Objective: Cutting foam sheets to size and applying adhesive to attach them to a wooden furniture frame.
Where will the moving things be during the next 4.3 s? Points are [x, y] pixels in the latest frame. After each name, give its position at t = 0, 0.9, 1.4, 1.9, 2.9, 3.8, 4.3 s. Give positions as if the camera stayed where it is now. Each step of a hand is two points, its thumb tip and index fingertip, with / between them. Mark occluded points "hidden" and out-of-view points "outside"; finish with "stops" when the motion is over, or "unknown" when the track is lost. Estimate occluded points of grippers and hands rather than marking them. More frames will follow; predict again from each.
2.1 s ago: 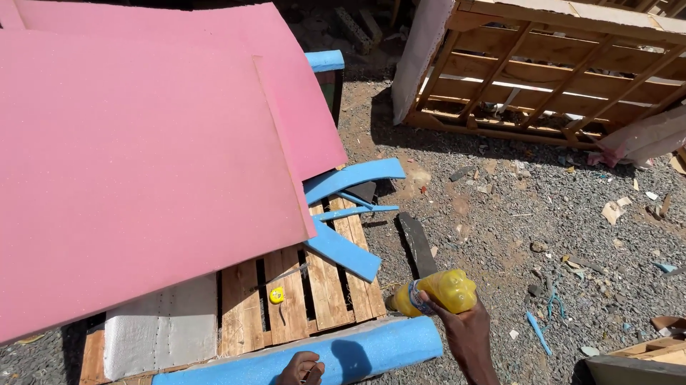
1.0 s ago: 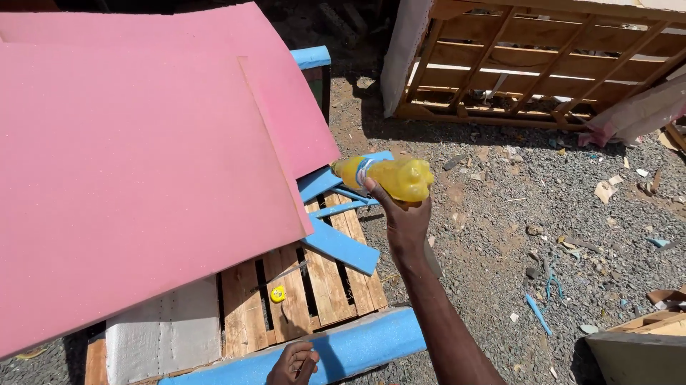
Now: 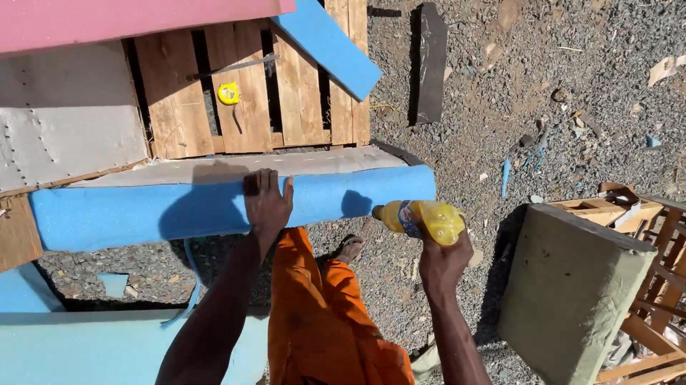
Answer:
plastic bottle of yellow adhesive: [420, 219] [406, 220] [333, 229] [350, 229] [435, 236] [425, 250] [419, 254]
small blue bottle cap: [378, 213] [371, 193] [366, 181] [411, 226] hidden hidden hidden
left hand: [291, 179]/[276, 175] [295, 177]/[279, 158] [351, 220]/[354, 208] [378, 240]/[373, 200] [437, 230]/[474, 206] [447, 242]/[485, 222] [443, 247]/[463, 218]
right hand: [414, 218]/[436, 213] [404, 222]/[418, 208] [351, 276]/[307, 248] [415, 225]/[419, 205] [521, 214]/[508, 238] [511, 205]/[493, 245] [518, 231]/[496, 259]

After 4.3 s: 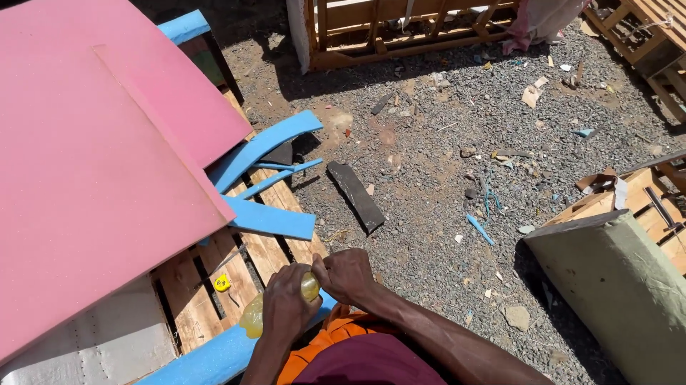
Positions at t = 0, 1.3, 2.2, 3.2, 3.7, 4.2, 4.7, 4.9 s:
plastic bottle of yellow adhesive: [279, 304] [262, 309] [266, 298] [260, 306] [256, 305] [271, 307] [264, 305] [276, 299]
left hand: [319, 296]/[311, 270] [307, 300]/[295, 273] [284, 292]/[287, 285] [299, 283]/[300, 282] [297, 284]/[299, 290] [306, 280]/[309, 288] [308, 273]/[302, 281] [319, 282]/[311, 281]
right hand: [314, 258]/[332, 282] [303, 258]/[323, 280] [273, 299]/[284, 277] [299, 266]/[315, 294] [290, 263]/[314, 291] [310, 264]/[325, 284] [295, 278]/[305, 250] [311, 250]/[303, 239]

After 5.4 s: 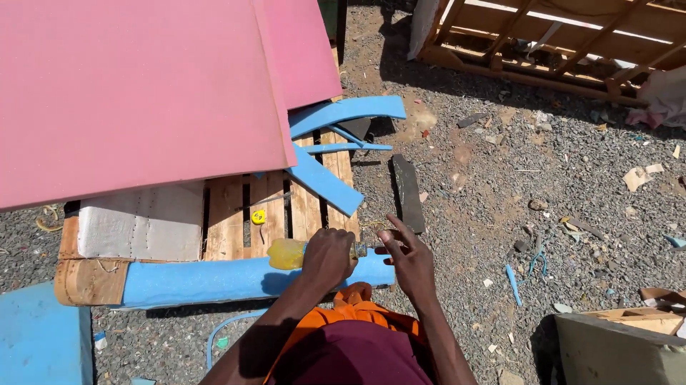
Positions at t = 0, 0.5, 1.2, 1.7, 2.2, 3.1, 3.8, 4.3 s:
plastic bottle of yellow adhesive: [309, 255] [301, 256] [301, 254] [287, 261] [241, 304] [295, 253] [320, 251] [319, 238]
small blue bottle cap: [362, 250] [350, 244] [356, 245] [383, 245] [364, 264] stops
left hand: [350, 258]/[349, 246] [350, 257]/[339, 241] [339, 257]/[341, 242] [323, 249]/[315, 245] [266, 296]/[253, 292] [323, 253]/[313, 255] [353, 249]/[342, 251] [354, 245]/[353, 237]
right hand: [382, 234]/[389, 216] [348, 264]/[357, 221] [356, 239]/[361, 225] [377, 248]/[383, 236] [363, 272]/[366, 255] [372, 243]/[364, 253] [401, 238]/[394, 265] [369, 230]/[364, 222]

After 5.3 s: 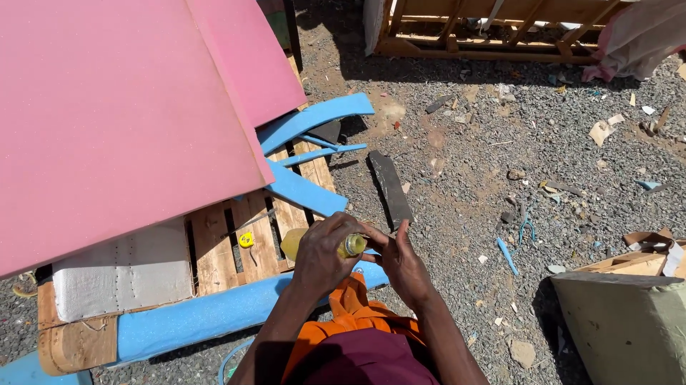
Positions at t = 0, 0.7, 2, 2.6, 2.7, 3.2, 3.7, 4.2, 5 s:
plastic bottle of yellow adhesive: [319, 245] [324, 247] [325, 261] [325, 262] [327, 264] [349, 273] [359, 285] [388, 269] [497, 126]
left hand: [361, 246]/[364, 235] [358, 257]/[363, 244] [366, 258]/[358, 249] [365, 264]/[368, 256] [367, 269]/[372, 260] [384, 288]/[389, 269] [403, 291]/[395, 273] [412, 265]/[401, 252] [509, 84]/[500, 87]
right hand: [412, 224]/[355, 225] [398, 226]/[366, 242] [404, 231]/[366, 235] [402, 234]/[355, 254] [405, 236]/[360, 257] [416, 249]/[405, 260] [417, 259]/[404, 268] [447, 229]/[432, 225] [490, 160]/[480, 135]

